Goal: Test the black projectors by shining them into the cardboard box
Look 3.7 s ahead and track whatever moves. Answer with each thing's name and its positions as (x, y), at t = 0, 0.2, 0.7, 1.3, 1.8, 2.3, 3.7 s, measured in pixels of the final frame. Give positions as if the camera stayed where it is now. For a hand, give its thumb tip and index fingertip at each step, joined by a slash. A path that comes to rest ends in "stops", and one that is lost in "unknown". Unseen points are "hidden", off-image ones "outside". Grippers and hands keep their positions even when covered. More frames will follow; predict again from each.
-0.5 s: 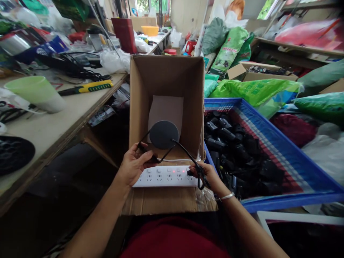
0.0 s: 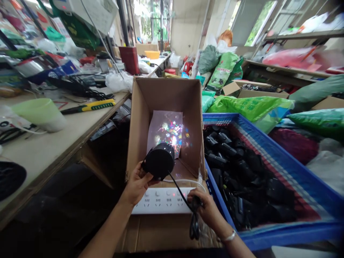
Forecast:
black projector with power cord: (160, 161) (158, 158) (159, 161) (161, 162) (165, 164) (174, 170) (202, 217)
left hand: (155, 174)/(148, 163) (152, 170)/(145, 160) (150, 172)/(144, 165) (151, 174)/(144, 166) (151, 174)/(145, 167) (163, 181)/(158, 174) (192, 229)/(196, 210)
right hand: (191, 199)/(187, 201) (191, 197)/(188, 201) (190, 196)/(189, 201) (189, 196)/(188, 200) (188, 196)/(187, 198) (200, 187)/(197, 188) (211, 234)/(204, 199)

